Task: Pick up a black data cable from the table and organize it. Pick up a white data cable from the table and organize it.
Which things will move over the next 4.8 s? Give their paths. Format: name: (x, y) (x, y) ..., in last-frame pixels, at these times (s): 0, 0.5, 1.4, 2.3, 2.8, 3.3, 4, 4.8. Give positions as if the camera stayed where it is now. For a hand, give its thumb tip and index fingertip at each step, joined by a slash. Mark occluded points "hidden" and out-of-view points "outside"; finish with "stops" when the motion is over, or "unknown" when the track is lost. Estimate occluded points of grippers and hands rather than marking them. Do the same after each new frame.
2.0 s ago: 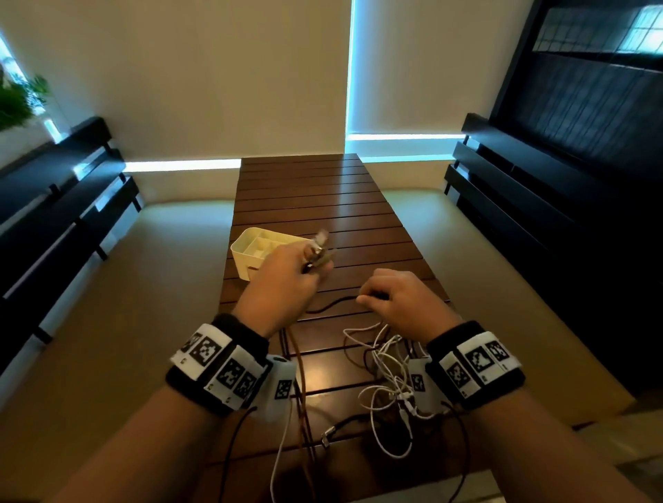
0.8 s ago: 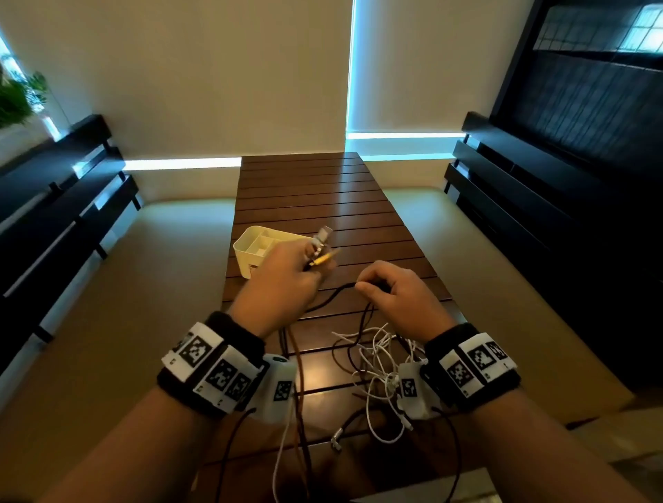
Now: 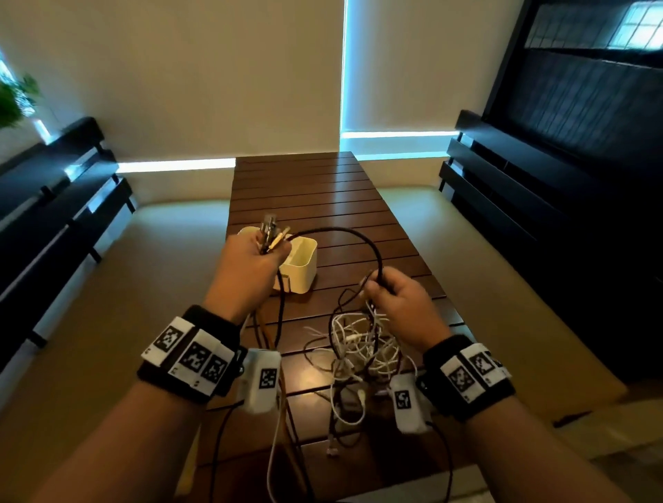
bundle of data cables: (271, 239) (284, 249) (285, 217) (324, 261) (269, 254) (318, 271) (335, 292) (277, 283)
black data cable: (352, 233) (329, 289) (339, 259) (348, 265) (339, 237) (361, 261) (389, 379) (274, 390)
left hand: (287, 239)/(286, 257) (297, 250)/(302, 248) (306, 222)/(299, 241) (337, 271)/(332, 283) (286, 265)/(280, 278) (338, 283)/(326, 295) (354, 310)/(361, 322) (298, 292)/(309, 305)
right hand: (365, 283)/(362, 291) (354, 283)/(357, 293) (353, 300)/(356, 308) (341, 268)/(335, 276) (372, 248)/(366, 260) (358, 263)/(350, 281) (372, 340)/(371, 353) (280, 429)/(281, 360)

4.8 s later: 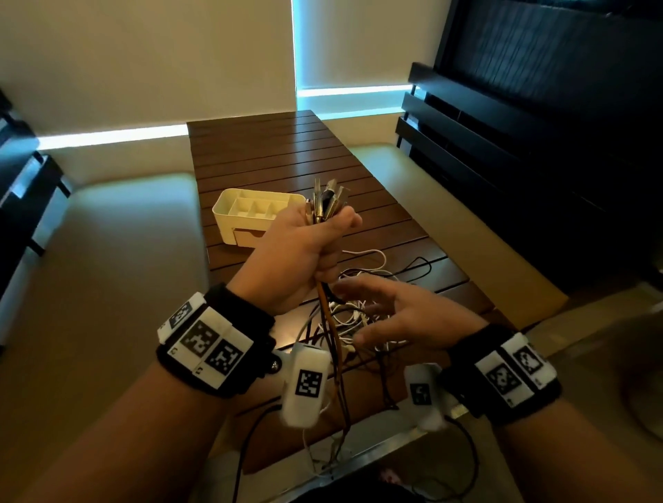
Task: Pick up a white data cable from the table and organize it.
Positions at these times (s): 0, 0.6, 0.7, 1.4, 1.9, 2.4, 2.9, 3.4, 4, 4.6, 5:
bundle of data cables: (324, 207) (240, 199) (242, 201) (264, 218) (290, 224) (291, 241) (314, 234) (324, 228) (325, 228) (352, 220) (378, 203)
black data cable: (337, 306) (268, 293) (273, 295) (330, 333) (322, 304) (357, 335) (368, 343) (377, 332) (376, 328) (385, 310) (403, 290)
white data cable: (357, 311) (357, 311) (357, 311) (357, 311) (357, 311) (357, 311) (357, 311) (357, 311) (374, 304) (407, 265) (444, 222)
left hand: (347, 213)/(357, 225) (263, 199)/(274, 212) (266, 203)/(275, 215) (285, 219)/(292, 231) (311, 223)/(316, 237) (313, 237)/(312, 242) (338, 231)/(332, 236) (344, 223)/(341, 234) (344, 222)/(342, 232) (370, 218)/(366, 218) (400, 200)/(398, 208)
right hand: (346, 340)/(329, 286) (343, 309)/(341, 307) (348, 314)/(351, 307) (350, 338)/(349, 330) (325, 368)/(305, 328) (402, 295)/(405, 292) (403, 280)/(399, 285) (412, 297)/(401, 295) (398, 337)/(385, 325) (418, 258)/(419, 263) (426, 195)/(425, 196)

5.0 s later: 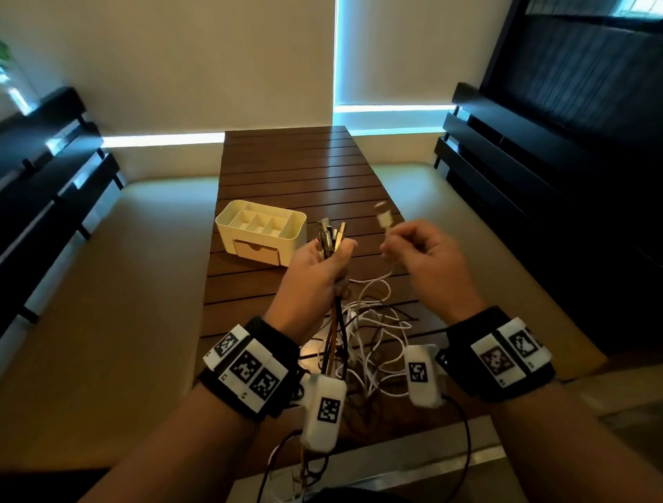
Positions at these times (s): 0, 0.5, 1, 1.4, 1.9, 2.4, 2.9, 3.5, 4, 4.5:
bundle of data cables: (330, 241) (328, 244) (334, 243) (297, 210) (309, 216) (304, 203) (278, 213) (298, 208) (261, 229) (319, 237)
black data cable: (343, 337) (343, 336) (341, 339) (324, 318) (324, 312) (309, 303) (301, 318) (306, 326) (281, 350) (298, 343)
white data cable: (387, 272) (359, 274) (352, 289) (339, 265) (342, 229) (342, 236) (329, 227) (340, 235) (332, 243) (340, 260)
left hand: (351, 241)/(355, 247) (340, 245)/(349, 249) (348, 248)/(355, 249) (312, 203)/(323, 209) (337, 225)/(330, 224) (328, 211)/(318, 224) (297, 213)/(294, 227) (319, 212)/(312, 232) (282, 231)/(283, 241) (342, 246)/(328, 261)
right hand: (389, 236)/(385, 239) (360, 257)/(350, 260) (348, 260)/(341, 267) (341, 280)/(339, 290) (351, 224)/(349, 228) (340, 267)/(339, 276) (355, 237)/(350, 245) (348, 251)/(338, 271) (368, 255)/(370, 264) (344, 244)/(344, 251)

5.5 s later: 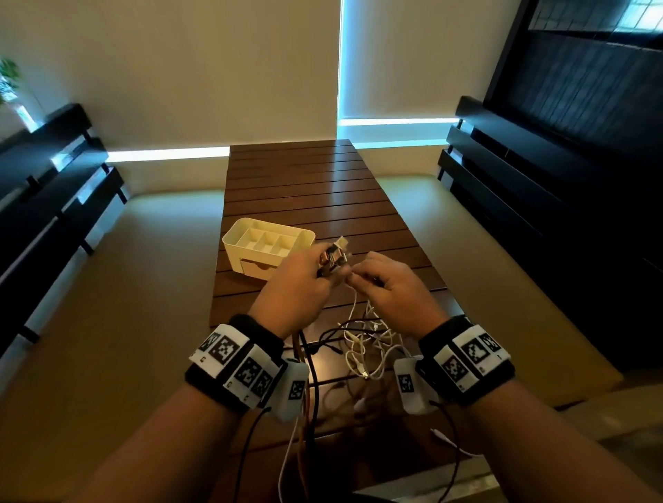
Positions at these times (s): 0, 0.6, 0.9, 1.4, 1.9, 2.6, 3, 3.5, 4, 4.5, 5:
bundle of data cables: (333, 259) (296, 254) (293, 250) (338, 266) (310, 237) (304, 238) (315, 244) (301, 235) (264, 253) (284, 237) (329, 252)
black data cable: (313, 373) (304, 379) (293, 389) (315, 391) (306, 347) (291, 395) (303, 395) (296, 342) (282, 405) (291, 397) (306, 353)
white data cable: (353, 292) (363, 247) (343, 266) (356, 277) (345, 278) (329, 275) (342, 269) (333, 275) (328, 243) (336, 262) (347, 274)
left hand: (348, 266)/(348, 265) (316, 259)/(313, 275) (304, 259)/(303, 272) (354, 276)/(344, 291) (330, 237)/(326, 258) (315, 243)/(317, 245) (327, 251)/(327, 266) (321, 236)/(318, 256) (280, 254)/(277, 274) (300, 238)/(300, 221) (341, 259)/(341, 274)
right hand: (350, 277)/(344, 279) (373, 270)/(365, 280) (368, 268)/(360, 265) (354, 276)/(349, 273) (359, 283)/(356, 272) (345, 277)/(343, 277) (342, 294)/(345, 294) (337, 273)/(333, 267) (364, 252)/(362, 249) (362, 270)/(363, 270) (346, 288)/(352, 287)

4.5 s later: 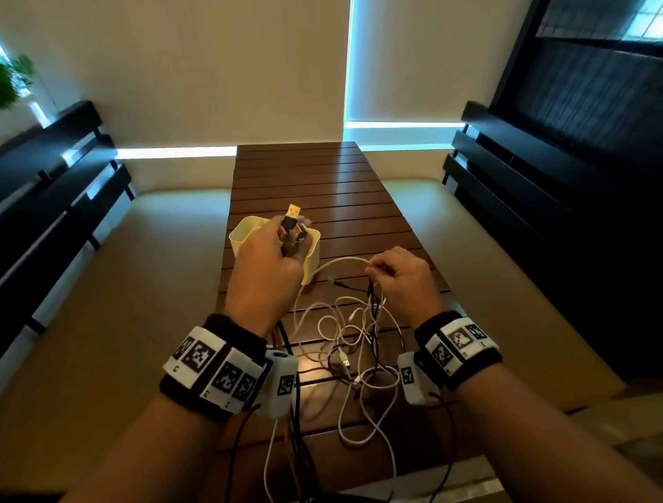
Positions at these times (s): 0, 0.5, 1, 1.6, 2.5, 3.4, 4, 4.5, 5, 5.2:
bundle of data cables: (292, 232) (336, 248) (304, 242) (298, 250) (253, 272) (224, 262) (238, 259) (231, 267) (224, 260) (230, 259)
black data cable: (296, 389) (311, 347) (295, 348) (292, 361) (271, 432) (242, 410) (247, 406) (241, 412) (246, 413) (251, 415)
white data cable: (342, 259) (353, 272) (344, 252) (337, 332) (290, 388) (283, 404) (296, 425) (283, 446) (353, 367) (394, 301)
left hand: (308, 234)/(308, 218) (347, 256)/(347, 270) (322, 243)/(320, 263) (320, 254)/(318, 270) (272, 278)/(271, 289) (241, 266)/(251, 276) (257, 265)/(267, 275) (247, 271)/(259, 282) (243, 264)/(252, 273) (251, 264)/(258, 272)
right hand: (367, 268)/(368, 268) (351, 285)/(357, 284) (377, 284)/(376, 270) (347, 327)/(345, 329) (294, 370)/(302, 372) (314, 362)/(300, 336) (301, 384)/(297, 375) (285, 416)/(284, 414) (369, 363)/(357, 353) (428, 312)/(422, 306)

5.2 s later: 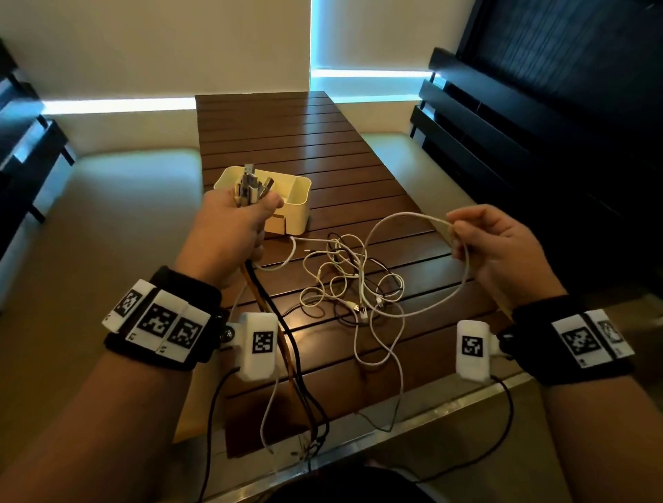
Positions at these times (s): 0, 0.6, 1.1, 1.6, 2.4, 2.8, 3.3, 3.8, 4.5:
bundle of data cables: (250, 190) (277, 182) (303, 200) (307, 225) (305, 222) (298, 229) (304, 235) (314, 226) (307, 232)
black data cable: (291, 342) (304, 343) (320, 345) (327, 353) (325, 345) (318, 343) (319, 331) (329, 326) (327, 332)
white data cable: (425, 218) (402, 390) (357, 373) (360, 384) (351, 389) (358, 397) (359, 378) (364, 375) (319, 428)
white data cable: (347, 280) (347, 280) (347, 280) (347, 280) (347, 280) (347, 280) (347, 280) (347, 280) (363, 275)
left hand: (274, 193)/(278, 205) (299, 187)/(298, 201) (323, 206)/(327, 220) (331, 227)/(334, 229) (327, 224)/(325, 240) (321, 230)/(318, 248) (324, 236)/(323, 247) (334, 228)/(330, 244) (328, 230)/(327, 246)
right hand: (455, 226)/(450, 221) (422, 370)/(417, 369) (349, 302)/(343, 276) (361, 334)/(344, 303) (352, 371)/(351, 367) (355, 323)/(356, 316) (359, 304)/(361, 302) (346, 341)/(340, 328) (370, 309)/(367, 311)

